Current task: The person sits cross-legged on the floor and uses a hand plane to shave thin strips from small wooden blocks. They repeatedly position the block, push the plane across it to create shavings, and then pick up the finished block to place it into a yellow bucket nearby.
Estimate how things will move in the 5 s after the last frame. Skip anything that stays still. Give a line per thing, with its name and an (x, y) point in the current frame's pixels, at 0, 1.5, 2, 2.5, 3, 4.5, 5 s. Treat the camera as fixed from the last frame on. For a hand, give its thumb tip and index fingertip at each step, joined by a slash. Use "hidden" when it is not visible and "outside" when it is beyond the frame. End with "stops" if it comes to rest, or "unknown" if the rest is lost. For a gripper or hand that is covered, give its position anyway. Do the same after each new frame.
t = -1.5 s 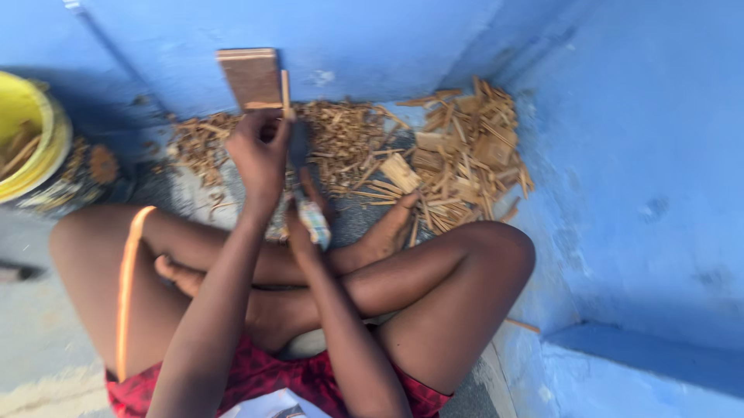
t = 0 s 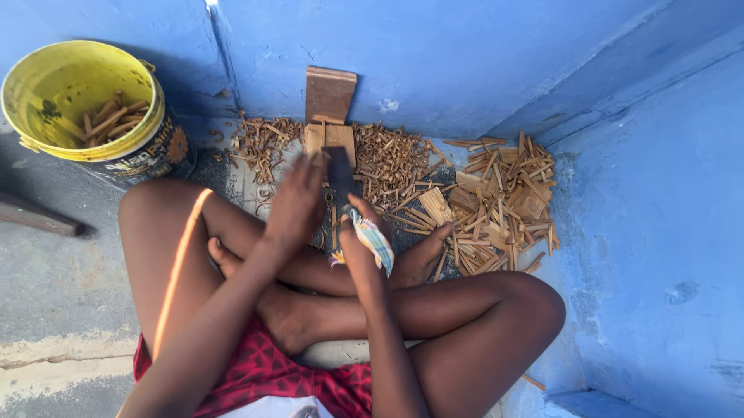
wide-bladed chisel with cloth-wrapped handle: (343, 192) (326, 179) (348, 167) (362, 184) (350, 194) (330, 172) (339, 176)
thin wooden stick: (323, 136) (323, 136) (324, 139) (324, 142) (321, 141) hidden (294, 138)
left hand: (314, 194)/(322, 154) (318, 189)/(325, 148) (324, 170)/(322, 128) (322, 168)/(319, 151) (318, 165)/(315, 152) (316, 166)/(306, 143) (281, 139)/(286, 133)
right hand: (344, 217)/(349, 197) (325, 202)/(330, 184) (342, 186)/(345, 174) (366, 200)/(365, 187) (356, 207)/(353, 195) (330, 189)/(333, 173) (342, 200)/(343, 187)

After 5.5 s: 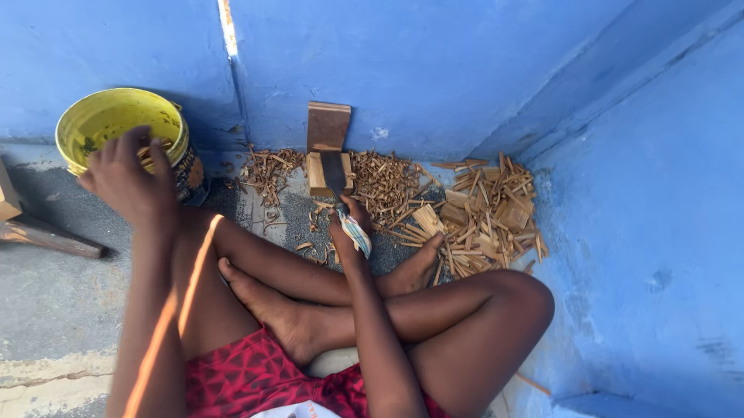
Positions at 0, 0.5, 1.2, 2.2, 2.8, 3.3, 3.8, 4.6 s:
wide-bladed chisel with cloth-wrapped handle: (337, 190) (329, 188) (331, 194) (328, 194) (373, 197) (364, 195) (363, 194) (368, 202)
thin wooden stick: hidden hidden hidden (443, 182) (332, 172) (335, 161) stops
left hand: (149, 145)/(146, 136) (287, 192)/(281, 167) (448, 224)/(452, 213) (444, 167)/(452, 155) (323, 162)/(328, 152) (344, 184)/(341, 168) (333, 177)/(333, 162) (330, 175)/(325, 158)
right hand: (333, 211)/(343, 195) (322, 221)/(337, 193) (315, 240)/(331, 214) (333, 225)/(344, 207) (363, 214)/(374, 200) (351, 210)/(363, 197) (353, 211)/(365, 197) (361, 219)/(372, 203)

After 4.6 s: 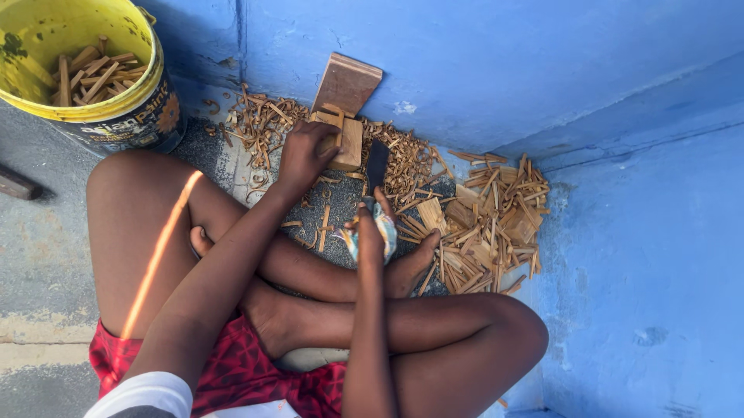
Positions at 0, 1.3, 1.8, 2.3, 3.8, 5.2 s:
wide-bladed chisel with cloth-wrapped handle: (372, 188) (343, 191) (343, 185) (349, 164) (357, 185) (383, 177)
left hand: (338, 152)/(335, 132) (336, 212)/(343, 159) (329, 192)/(345, 153) (333, 164)/(353, 129) (329, 165)/(319, 121) (341, 165)/(341, 135)
right hand: (361, 206)/(375, 189) (344, 214)/(345, 199) (338, 215)/(342, 195) (344, 188)/(352, 171) (361, 203)/(362, 188) (387, 196)/(387, 182)

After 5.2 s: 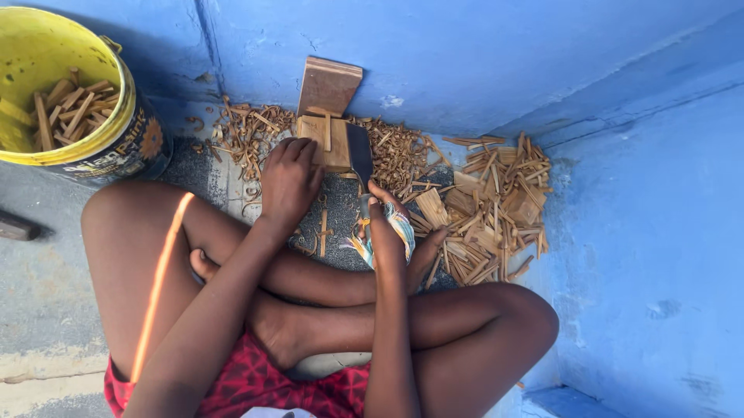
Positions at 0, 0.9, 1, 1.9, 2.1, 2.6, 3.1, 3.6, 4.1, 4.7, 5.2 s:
wide-bladed chisel with cloth-wrapped handle: (365, 178) (344, 192) (343, 193) (335, 193) (331, 186) (333, 169) (338, 193) (327, 195) (329, 164) (369, 178) (356, 189)
left hand: (320, 170)/(315, 140) (314, 153)/(310, 144) (314, 154)/(310, 142) (326, 210)/(329, 159) (322, 202)/(328, 152) (326, 191)/(336, 141) (337, 206)/(337, 164) (324, 209)/(328, 164) (317, 189)/(333, 147) (324, 160)/(321, 134) (319, 158)/(313, 135)
right hand: (371, 197)/(370, 182) (349, 207)/(350, 187) (344, 209)/(348, 189) (336, 210)/(338, 195) (333, 204)/(336, 190) (331, 191)/(337, 179) (344, 216)/(343, 205) (336, 223)/(333, 207) (330, 206)/(329, 191) (372, 197)/(374, 180) (361, 208)/(360, 189)

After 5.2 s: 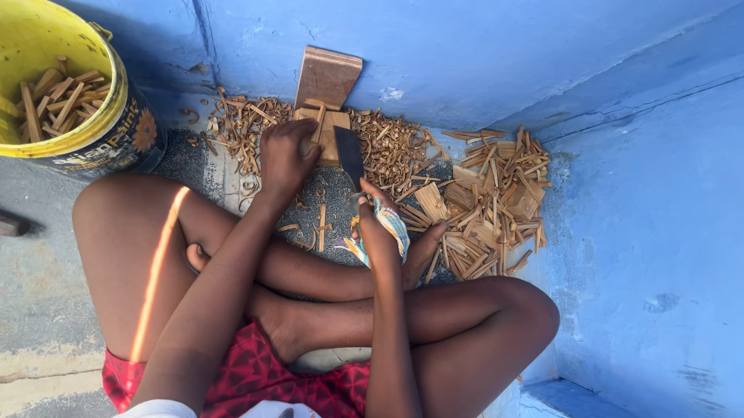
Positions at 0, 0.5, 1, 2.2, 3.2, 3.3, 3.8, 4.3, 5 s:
wide-bladed chisel with cloth-wrapped handle: (357, 180) (352, 186) (336, 190) (365, 172) (341, 177) (341, 172) (326, 158) (358, 180) (344, 185)
left hand: (319, 149)/(314, 125) (321, 147)/(310, 131) (322, 198)/(327, 155) (322, 159)/(317, 135) (320, 149)/(301, 121) (322, 150)/(301, 123) (314, 150)/(297, 118) (318, 151)/(318, 130) (314, 152)/(310, 138)
right hand: (361, 199)/(361, 180) (357, 203)/(355, 185) (345, 211)/(343, 197) (369, 193)/(368, 177) (352, 195)/(345, 183) (351, 189)/(344, 177) (331, 176)/(332, 162) (367, 198)/(364, 183) (360, 205)/(353, 191)

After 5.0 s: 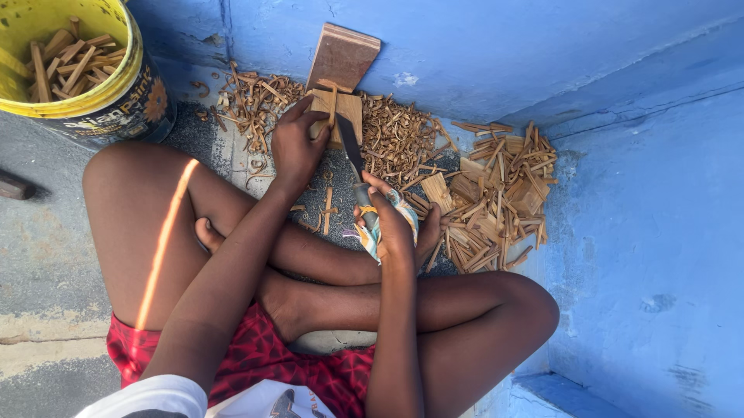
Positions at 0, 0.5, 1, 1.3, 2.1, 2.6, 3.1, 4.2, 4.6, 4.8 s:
wide-bladed chisel with cloth-wrapped handle: (357, 166) (344, 169) (336, 147) (334, 144) (355, 158) (339, 164) (331, 154) (337, 150) (330, 141) (356, 146)
thin wooden stick: (332, 106) (335, 103) hidden hidden (332, 105) (334, 98) (336, 92) (338, 91) (336, 96) (335, 99)
left hand: (328, 130)/(325, 116) (320, 130)/(319, 122) (319, 129)/(320, 122) (320, 130)/(315, 100) (324, 123)/(323, 110) (319, 124)/(321, 113) (317, 125)/(321, 115) (322, 128)/(326, 116) (314, 128)/(318, 114) (319, 126)/(327, 111)
right hand: (371, 187)/(365, 173) (355, 192)/(352, 175) (342, 168)/(342, 154) (342, 160)/(340, 146) (364, 179)/(361, 164) (351, 186)/(346, 172) (340, 177)/(337, 164) (347, 176)/(343, 164) (334, 157)/(331, 146) (358, 166)/(355, 156)

